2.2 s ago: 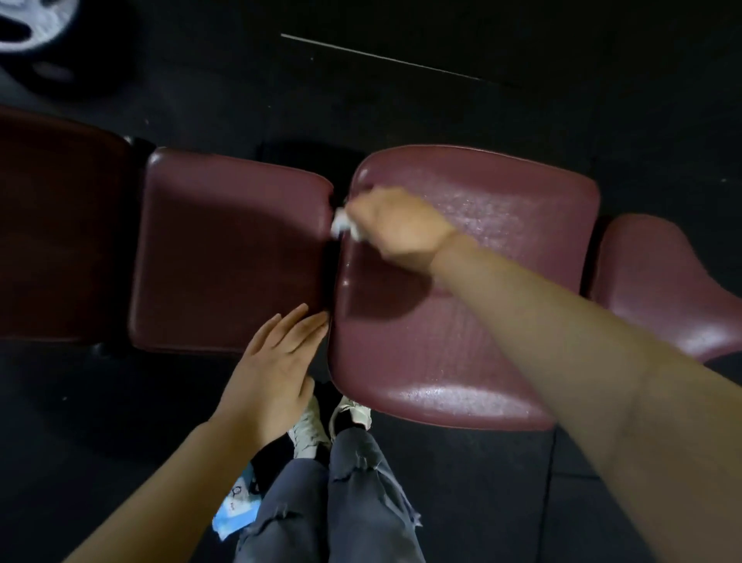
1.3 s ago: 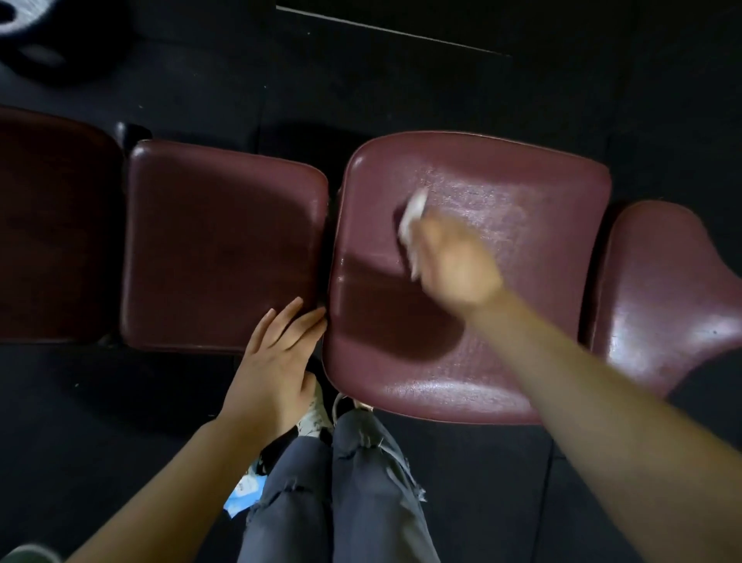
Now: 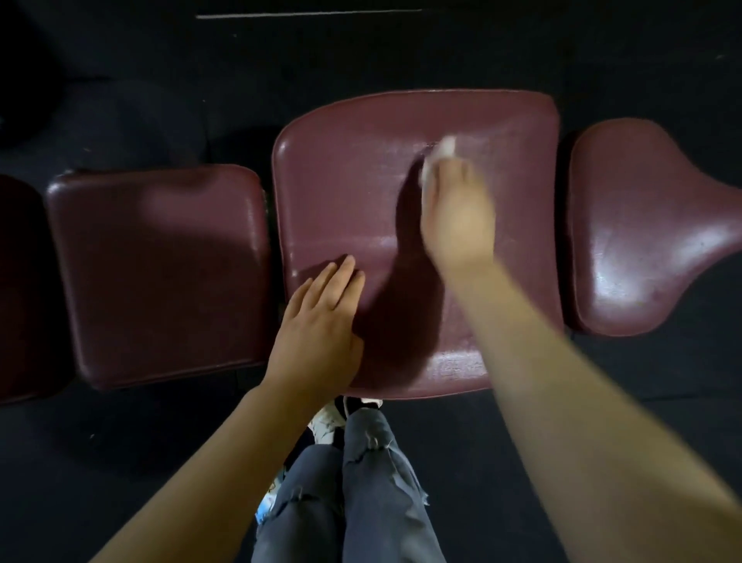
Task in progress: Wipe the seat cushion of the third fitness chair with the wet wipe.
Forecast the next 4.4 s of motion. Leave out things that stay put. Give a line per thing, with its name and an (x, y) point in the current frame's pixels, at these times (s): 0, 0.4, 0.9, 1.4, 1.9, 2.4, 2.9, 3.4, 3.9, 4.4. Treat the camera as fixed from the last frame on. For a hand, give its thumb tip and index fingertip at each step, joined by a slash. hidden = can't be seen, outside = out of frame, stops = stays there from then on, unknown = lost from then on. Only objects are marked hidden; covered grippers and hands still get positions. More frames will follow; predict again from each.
white wet wipe: (441, 154) (454, 192) (516, 359) (540, 274) (556, 96) (555, 175) (559, 228) (541, 411) (636, 374) outside
left hand: (348, 331)/(357, 272) (359, 329)/(363, 266) (396, 305)/(404, 241) (416, 303)/(407, 247) (422, 310)/(410, 245) (425, 317)/(409, 246) (427, 318)/(416, 242) (410, 318)/(407, 253) (490, 342)/(497, 274) (609, 310)/(591, 252)
right hand: (441, 174)/(450, 161) (459, 191)/(463, 191) (514, 373)/(511, 371) (538, 289)/(531, 285) (540, 112)/(541, 114) (561, 175)/(558, 181) (557, 234)/(569, 224) (557, 400)/(559, 394) (659, 362)/(646, 357) outside

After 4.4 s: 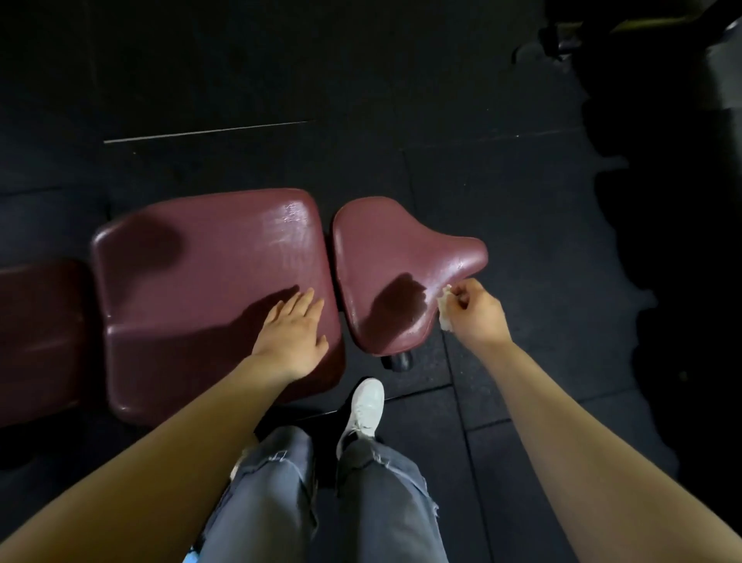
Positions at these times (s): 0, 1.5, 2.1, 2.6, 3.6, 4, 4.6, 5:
white wet wipe: (445, 309) (347, 239) (392, 238) (336, 263) (339, 293) (463, 251) (437, 278) (431, 307)
left hand: (326, 329)/(319, 290) (327, 313)/(325, 272) (330, 314)/(326, 274) (327, 319)/(326, 278) (327, 323)/(325, 280) (328, 321)/(325, 281) (328, 326)/(325, 283) (340, 337)/(338, 296)
right hand: (451, 296)/(449, 295) (363, 246)/(343, 231) (402, 253)/(399, 242) (349, 280)/(339, 269) (345, 308)/(345, 302) (458, 259)/(455, 256) (438, 292)/(435, 288) (433, 321)/(427, 315)

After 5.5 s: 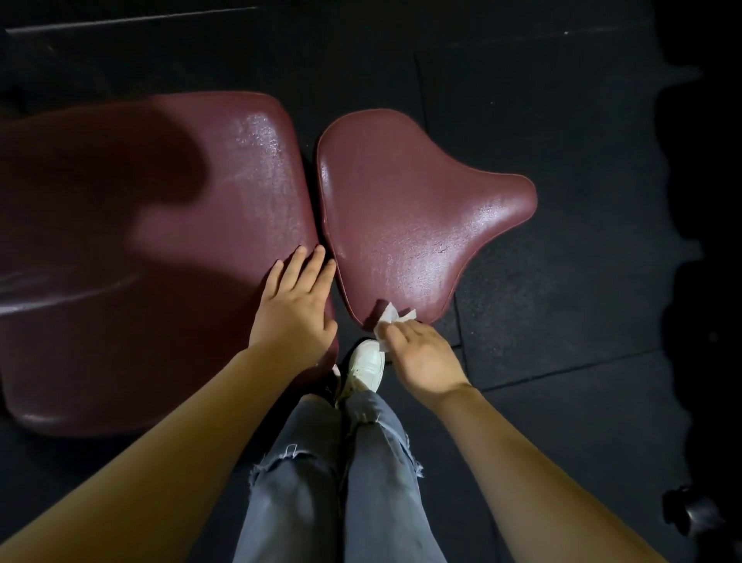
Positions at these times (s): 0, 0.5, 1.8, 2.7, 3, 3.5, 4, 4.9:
white wet wipe: (391, 320) (357, 312) (376, 176) (431, 278) (385, 96) (454, 250) (445, 206) hidden
left hand: (330, 313)/(329, 260) (317, 301)/(315, 247) (317, 305)/(313, 256) (325, 302)/(317, 254) (327, 302)/(319, 254) (325, 305)/(324, 254) (325, 306)/(323, 254) (322, 297)/(327, 250)
right hand: (402, 358)/(386, 333) (380, 342)/(359, 327) (378, 211)/(377, 203) (428, 296)/(427, 296) (390, 120)/(389, 104) (443, 260)/(442, 269) (445, 233)/(440, 228) (472, 278)/(468, 275)

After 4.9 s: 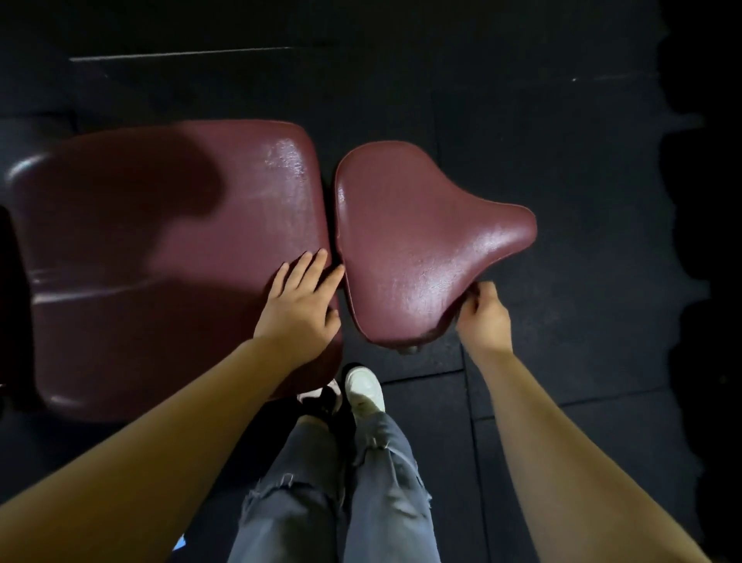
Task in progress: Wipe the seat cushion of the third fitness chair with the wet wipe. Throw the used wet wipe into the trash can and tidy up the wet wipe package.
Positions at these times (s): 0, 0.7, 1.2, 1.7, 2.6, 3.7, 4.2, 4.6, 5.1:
white wet wipe: hidden (372, 386) outside outside outside hidden hidden hidden hidden
left hand: (330, 306)/(338, 264) (185, 471)/(155, 398) outside outside outside outside outside outside outside
right hand: (473, 299)/(469, 296) (392, 366)/(374, 364) outside outside outside outside outside outside outside/(115, 547)

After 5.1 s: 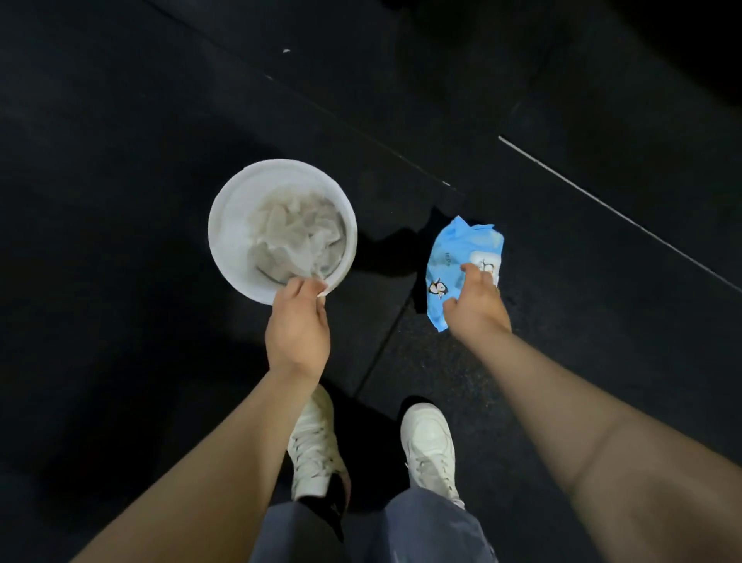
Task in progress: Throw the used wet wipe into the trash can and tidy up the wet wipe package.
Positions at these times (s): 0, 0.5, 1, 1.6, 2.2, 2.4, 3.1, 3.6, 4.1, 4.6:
blue wet wipe package: (463, 267) (463, 267) (498, 299) hidden hidden hidden hidden hidden hidden hidden
small white plastic trash bucket: (283, 232) (281, 213) (384, 223) hidden hidden hidden hidden hidden hidden hidden
left hand: (317, 296)/(323, 287) (319, 283)/(315, 285) (367, 295)/(363, 307) unknown
right hand: (454, 298)/(467, 267) (440, 284)/(488, 261) (498, 322)/(535, 277) unknown

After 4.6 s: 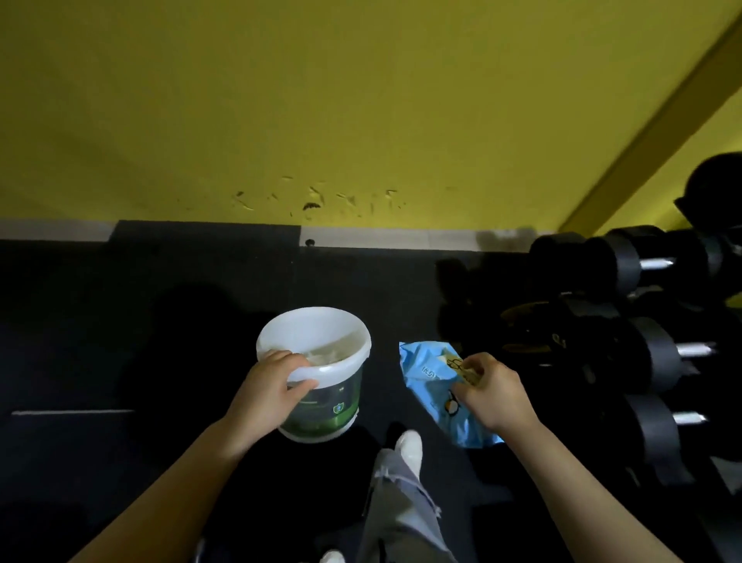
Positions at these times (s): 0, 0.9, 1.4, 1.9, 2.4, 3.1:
blue wet wipe package: (443, 390) (393, 169) (382, 163) (369, 206) (363, 213) (363, 214)
small white plastic trash bucket: (314, 369) (317, 153) (327, 151) (323, 192) (328, 209) (332, 219)
left hand: (312, 382)/(308, 371) (319, 162)/(314, 161) (330, 156)/(331, 158) (324, 197)/(324, 201) (327, 218)/(326, 224) (325, 239)/(326, 232)
right hand: (455, 384)/(463, 362) (398, 159)/(402, 157) (386, 161)/(389, 156) (367, 204)/(374, 202) (366, 220)/(366, 215) (343, 223)/(344, 225)

